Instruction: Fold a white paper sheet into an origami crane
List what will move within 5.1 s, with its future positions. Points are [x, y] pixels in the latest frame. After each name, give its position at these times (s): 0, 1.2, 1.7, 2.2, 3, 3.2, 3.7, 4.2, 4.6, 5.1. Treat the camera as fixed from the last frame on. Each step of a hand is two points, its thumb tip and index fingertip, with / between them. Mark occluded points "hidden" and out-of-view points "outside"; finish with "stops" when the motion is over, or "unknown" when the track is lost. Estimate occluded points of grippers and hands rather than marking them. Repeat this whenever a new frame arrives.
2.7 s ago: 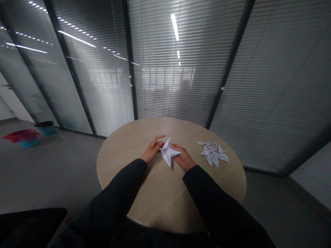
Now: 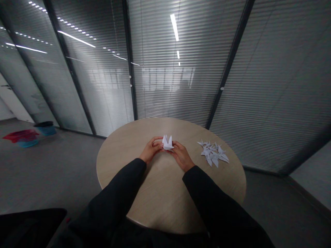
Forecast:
white folded origami paper: [168, 144] [166, 143] [166, 141] [165, 142] [165, 143] [164, 145] [163, 147] [163, 151] [164, 154] [164, 156]
left hand: [164, 145]/[162, 139] [165, 144]/[159, 134] [165, 146]/[160, 141] [163, 144]/[161, 144] [164, 144]/[163, 145] [164, 144]/[163, 145] [162, 142]/[161, 147] [163, 143]/[161, 148] [165, 145]/[162, 150] [164, 145]/[162, 151]
right hand: [169, 146]/[168, 144] [171, 143]/[172, 141] [171, 142]/[173, 142] [168, 144]/[170, 144] [167, 145]/[168, 143] [166, 146]/[168, 144] [164, 148]/[165, 147] [164, 148]/[165, 148] [166, 145]/[167, 151] [165, 147]/[166, 151]

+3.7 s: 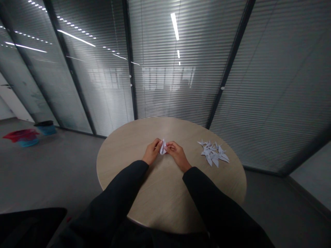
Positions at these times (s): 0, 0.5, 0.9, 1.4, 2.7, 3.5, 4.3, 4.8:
white folded origami paper: [163, 147] [163, 151] [165, 154] [165, 156] [164, 145] stops
left hand: [163, 142]/[162, 147] [163, 143]/[161, 148] [165, 145]/[163, 150] [165, 145]/[162, 151] [166, 151]/[165, 141] [165, 151]/[164, 139] [166, 151]/[165, 141] [166, 149]/[167, 142]
right hand: [165, 148]/[166, 147] [164, 148]/[166, 148] [166, 145]/[167, 151] [165, 147]/[166, 151] [165, 149]/[168, 146] [168, 147]/[168, 146] [167, 147]/[168, 147] [167, 146]/[170, 141]

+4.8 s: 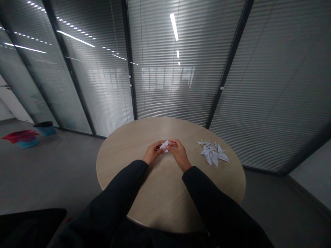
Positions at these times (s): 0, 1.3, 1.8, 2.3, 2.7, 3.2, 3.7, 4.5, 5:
left hand: [166, 149]/[166, 142] [163, 144]/[164, 142] stops
right hand: [167, 146]/[170, 141] [167, 146]/[166, 143] [168, 146]/[165, 144] [167, 145]/[165, 145] [166, 146]/[166, 146] stops

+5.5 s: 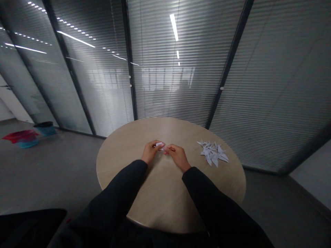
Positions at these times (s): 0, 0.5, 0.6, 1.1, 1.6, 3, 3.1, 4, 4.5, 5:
white folded origami paper: [160, 146] [161, 147] [161, 147] [161, 145] [162, 144] [165, 149] [165, 149] [168, 152] [168, 150] [165, 147]
left hand: [165, 145]/[163, 145] [163, 143]/[163, 146] [163, 143]/[162, 146] [165, 146]/[161, 137] [164, 144]/[167, 147] [169, 152]/[168, 154] [169, 153]/[168, 154] [171, 156]/[168, 160] [170, 153]/[169, 156] [167, 148]/[166, 152]

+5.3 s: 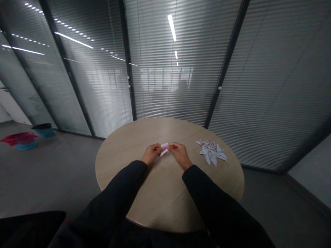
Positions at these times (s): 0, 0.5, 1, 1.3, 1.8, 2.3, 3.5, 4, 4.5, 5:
white folded origami paper: [164, 149] [162, 147] [161, 152] [161, 153] [160, 152] [152, 144] [161, 144] stops
left hand: [166, 148]/[164, 152] [164, 146]/[159, 150] [163, 146]/[161, 147] [164, 147]/[163, 148] [163, 145]/[161, 148] [153, 138]/[152, 142] [164, 145]/[162, 150] [162, 143]/[163, 148] [162, 143]/[161, 150] [163, 145]/[162, 145]
right hand: [166, 147]/[166, 147] [166, 146]/[165, 150] [163, 149]/[164, 152] [163, 149]/[163, 155] [161, 151]/[162, 155] [155, 163]/[155, 166] [160, 150]/[159, 153] [160, 150]/[159, 152] [161, 148]/[160, 152] [163, 148]/[164, 149]

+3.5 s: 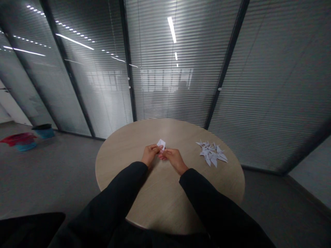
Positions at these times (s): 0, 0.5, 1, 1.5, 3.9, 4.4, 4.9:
right hand: [160, 151]/[159, 154] [160, 151]/[158, 153] [161, 149]/[160, 154] [163, 149]/[164, 150] [163, 151]/[162, 145] [164, 150]/[162, 145] [166, 146]/[166, 147]

